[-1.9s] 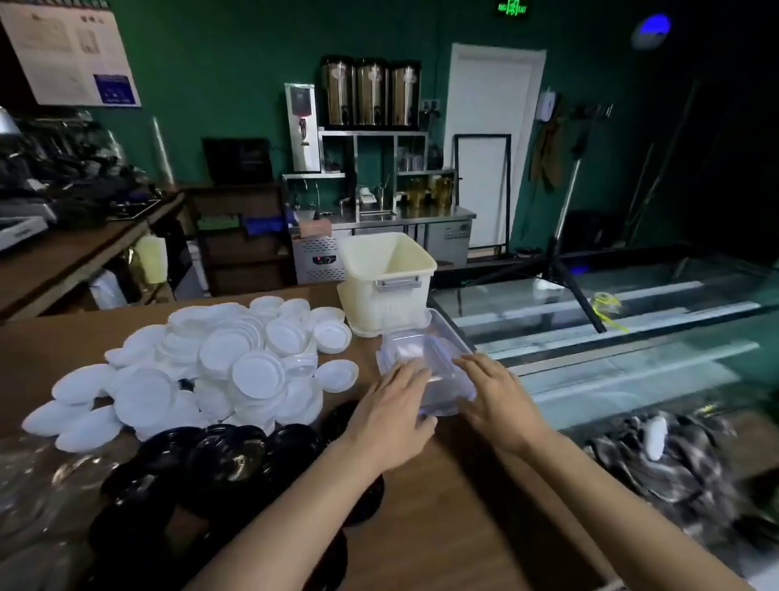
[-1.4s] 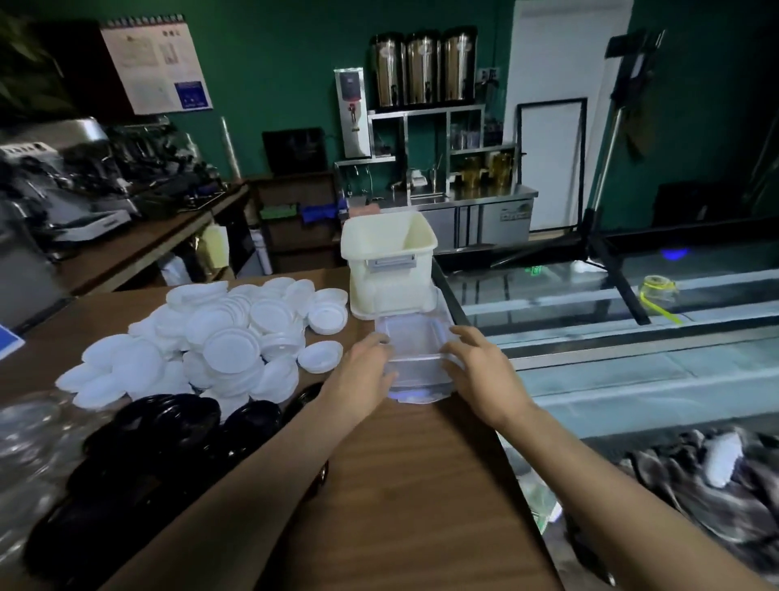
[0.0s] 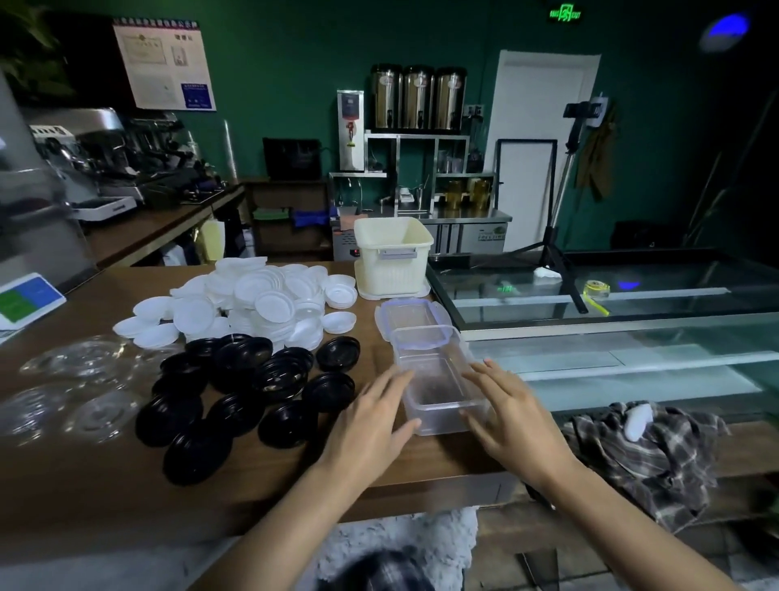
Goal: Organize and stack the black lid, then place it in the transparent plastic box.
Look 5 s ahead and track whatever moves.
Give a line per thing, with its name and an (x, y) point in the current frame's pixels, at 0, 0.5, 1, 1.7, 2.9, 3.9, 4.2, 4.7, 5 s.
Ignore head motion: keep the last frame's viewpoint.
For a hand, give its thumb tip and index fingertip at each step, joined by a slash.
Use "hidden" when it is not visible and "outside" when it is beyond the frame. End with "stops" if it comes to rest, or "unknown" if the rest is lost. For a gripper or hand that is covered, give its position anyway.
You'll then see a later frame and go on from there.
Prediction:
stack of black lids: (287, 423) (285, 428) (320, 420) (342, 399) (346, 404) (339, 399) (329, 401) (339, 400) (338, 402)
black cup lid: (280, 377) (280, 377) (280, 377) (280, 377) (298, 381) hidden hidden hidden hidden
left hand: (418, 412)/(411, 362) (296, 439)/(301, 410) (311, 429)/(321, 411) (300, 403)/(310, 393) (303, 399)/(290, 395) (331, 410)/(315, 411) (312, 400)/(309, 400) (301, 429)/(303, 412) (288, 416)/(300, 393)
right hand: (464, 416)/(464, 378) (339, 429)/(327, 391) (331, 424)/(336, 405) (349, 401)/(349, 394) (350, 403)/(354, 384) (351, 396)/(354, 379) (345, 396)/(343, 373) (347, 397)/(347, 381) (347, 400)/(345, 384)

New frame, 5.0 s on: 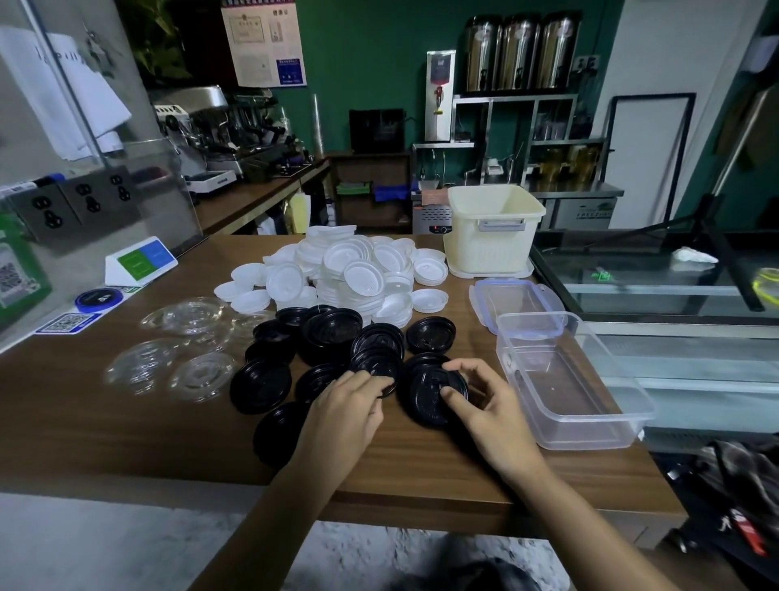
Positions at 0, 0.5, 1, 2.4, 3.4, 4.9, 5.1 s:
stack of black lids: (436, 395) (439, 394) (430, 385) (381, 396) (388, 383) (396, 390) (399, 390)
black cup lid: (377, 370) (392, 363) hidden hidden hidden hidden hidden
black cup lid: (282, 435) (282, 435) (282, 435) (284, 442) (367, 372) hidden hidden
black cup lid: (320, 385) (320, 385) (320, 385) (320, 385) (320, 385) (332, 383) (342, 381)
left hand: (376, 401)/(391, 377) (383, 386)/(373, 350) (422, 400)/(398, 387) (318, 452)/(302, 421) (364, 374)/(355, 365) (329, 406)/(342, 384) (339, 398)/(337, 368)
right hand: (444, 392)/(443, 373) (444, 384)/(445, 368) (447, 380)/(447, 368) (387, 386)/(394, 367) (392, 378)/(400, 364) (403, 378)/(400, 364) (406, 383)/(400, 360)

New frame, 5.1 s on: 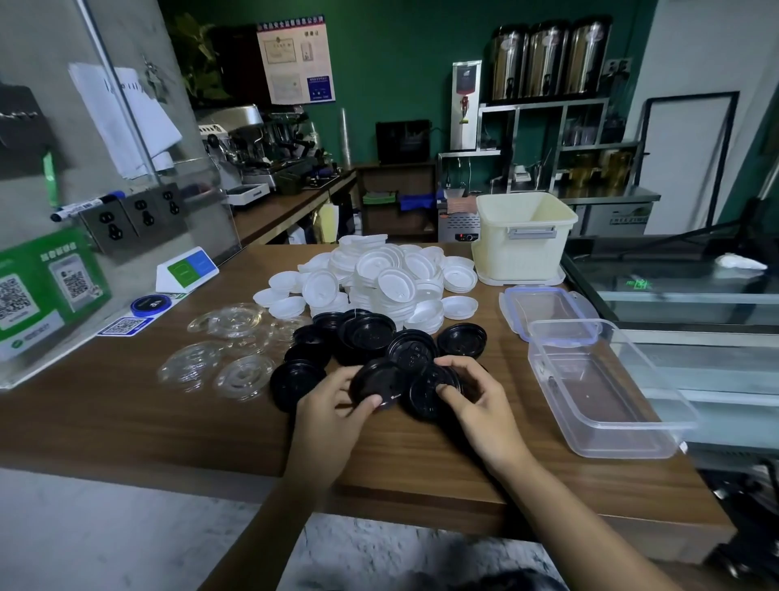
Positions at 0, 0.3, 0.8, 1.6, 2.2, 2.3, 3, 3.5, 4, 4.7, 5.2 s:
stack of black lids: (432, 394) (427, 385) (414, 389) (410, 396) (415, 391) (416, 391) (422, 383) (414, 380) (418, 386) (413, 393) (414, 386)
black cup lid: (379, 383) (395, 380) hidden hidden hidden hidden hidden hidden hidden hidden hidden
black cup lid: (297, 384) (297, 384) (297, 384) (297, 384) (310, 382) (320, 379) (397, 369) hidden hidden hidden hidden
left hand: (375, 399)/(373, 371) (391, 391)/(378, 359) (408, 402)/(390, 370) (393, 392)/(386, 372) (320, 412)/(334, 389) (328, 407)/(343, 385) (373, 370)/(372, 349) (394, 388)/(378, 359) (397, 388)/(392, 385) (396, 385)/(392, 369) (385, 392)/(378, 372)
right hand: (439, 387)/(434, 364) (431, 389)/(435, 364) (423, 396)/(427, 374) (418, 388)/(418, 363) (422, 381)/(421, 364) (421, 381)/(421, 364) (427, 385)/(425, 359) (421, 378)/(425, 360) (424, 379)/(426, 360) (421, 385)/(423, 359) (420, 390)/(424, 358)

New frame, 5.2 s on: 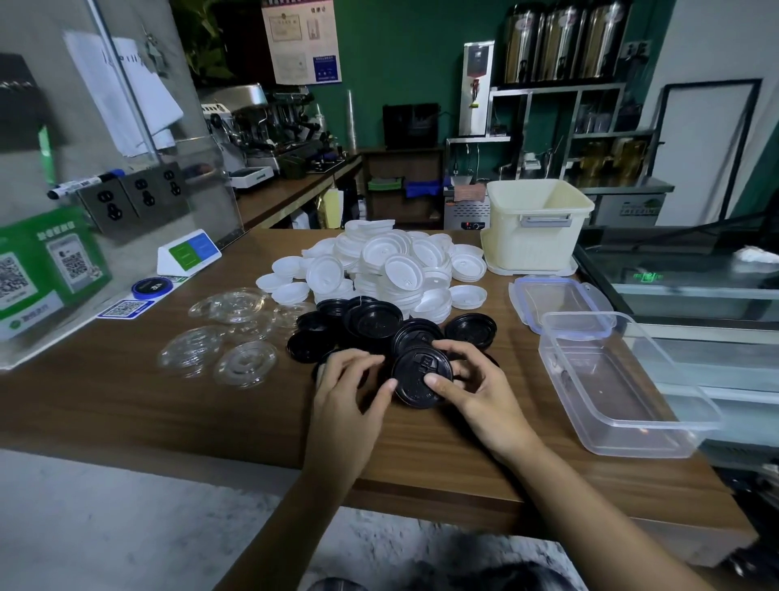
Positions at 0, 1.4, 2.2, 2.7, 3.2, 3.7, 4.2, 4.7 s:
stack of black lids: (421, 377) (428, 370) (432, 395) (463, 390) (465, 390) (475, 383) (464, 386) (463, 393)
black cup lid: (344, 372) (417, 358) hidden hidden hidden hidden hidden hidden
black cup lid: hidden (342, 375) (342, 375) (344, 376) (377, 383) (438, 373) hidden hidden
left hand: (391, 382)/(384, 361) (412, 377)/(392, 348) (414, 385)/(409, 361) (396, 390)/(401, 367) (376, 399)/(377, 394) (423, 377)/(427, 356) (447, 396)/(436, 361) (440, 393)/(438, 368)
right hand: (428, 381)/(432, 349) (439, 361)/(440, 349) (446, 387)/(442, 358) (474, 386)/(472, 366) (474, 386)/(474, 364) (482, 380)/(482, 354) (492, 366)/(478, 356) (474, 384)/(476, 354)

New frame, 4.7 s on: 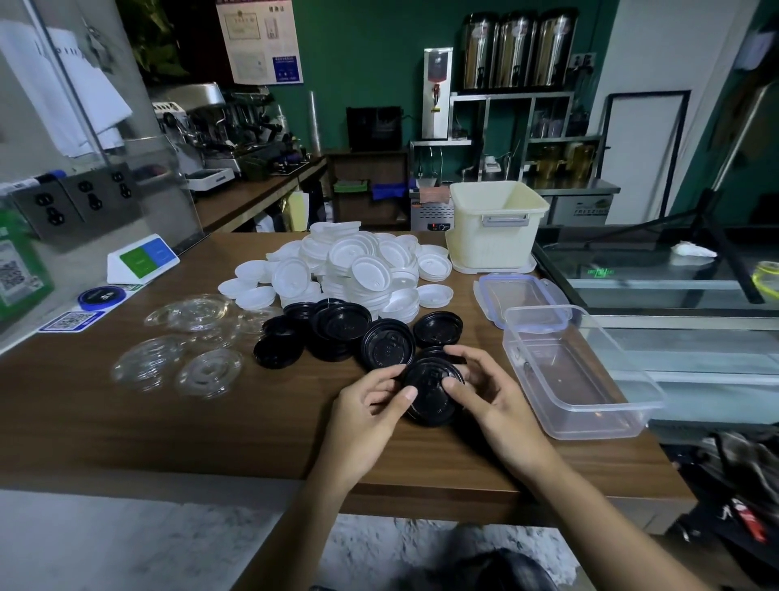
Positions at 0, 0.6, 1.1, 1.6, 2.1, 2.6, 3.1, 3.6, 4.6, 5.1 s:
stack of black lids: (432, 390) (443, 378) (438, 368) (440, 367) (431, 372) (432, 376) (438, 373) (441, 372) (433, 374) (445, 373)
black cup lid: (387, 345) (388, 342) (380, 348) (408, 355) hidden hidden hidden hidden hidden hidden
black cup lid: hidden hidden hidden hidden (378, 346) (378, 346) (378, 352) (383, 341) (428, 373) hidden
left hand: (410, 391)/(407, 366) (394, 381)/(407, 361) (389, 372)/(390, 352) (389, 366)/(388, 330) (406, 368)/(408, 350) (397, 364)/(395, 351) (382, 382)/(388, 364) (373, 354)/(365, 340) (408, 369)/(407, 351) (385, 365)/(387, 352)
right hand: (443, 380)/(444, 351) (458, 372)/(454, 350) (447, 358)/(445, 338) (449, 356)/(445, 335) (440, 365)/(439, 339) (436, 370)/(438, 344) (443, 366)/(445, 345) (450, 363)/(447, 343) (442, 369)/(441, 346) (451, 361)/(451, 344)

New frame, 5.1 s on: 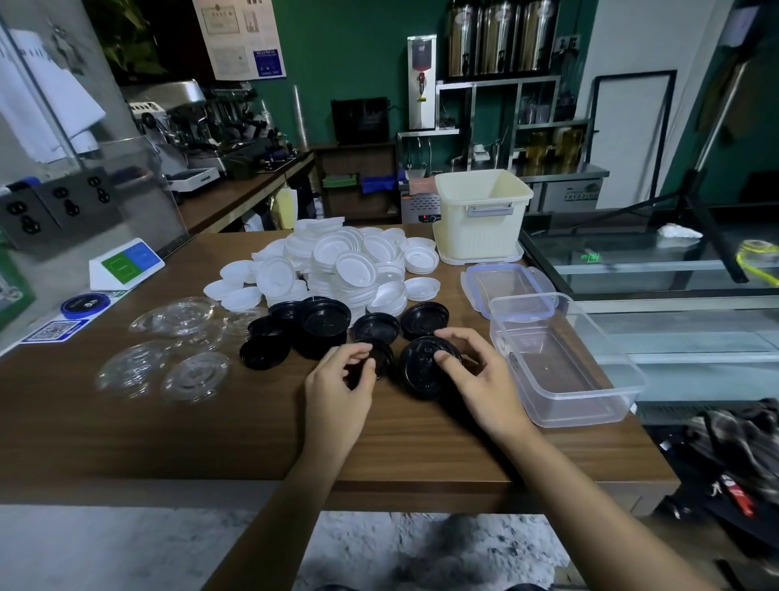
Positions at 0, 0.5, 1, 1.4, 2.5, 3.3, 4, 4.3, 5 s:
stack of black lids: (430, 367) (431, 364) (429, 359) (419, 366) (437, 392) (432, 368) (441, 362) (435, 361) (426, 370)
black cup lid: (370, 361) (378, 357) (394, 353) (408, 364) hidden hidden hidden hidden hidden
black cup lid: hidden hidden hidden hidden (437, 352) (376, 340) (411, 339) (423, 355) hidden
left hand: (371, 361)/(372, 348) (381, 372)/(378, 354) (373, 360)/(369, 330) (387, 369)/(387, 336) (399, 370)/(427, 348) (371, 359)/(369, 341) (395, 353)/(390, 342) (417, 368)/(407, 344) (407, 367)/(407, 338)
right hand: (436, 354)/(435, 337) (438, 358)/(436, 336) (435, 355)/(434, 328) (439, 353)/(427, 333) (447, 376)/(447, 364) (443, 358)/(443, 341) (446, 353)/(449, 327) (448, 350)/(446, 331) (441, 363)/(435, 340)

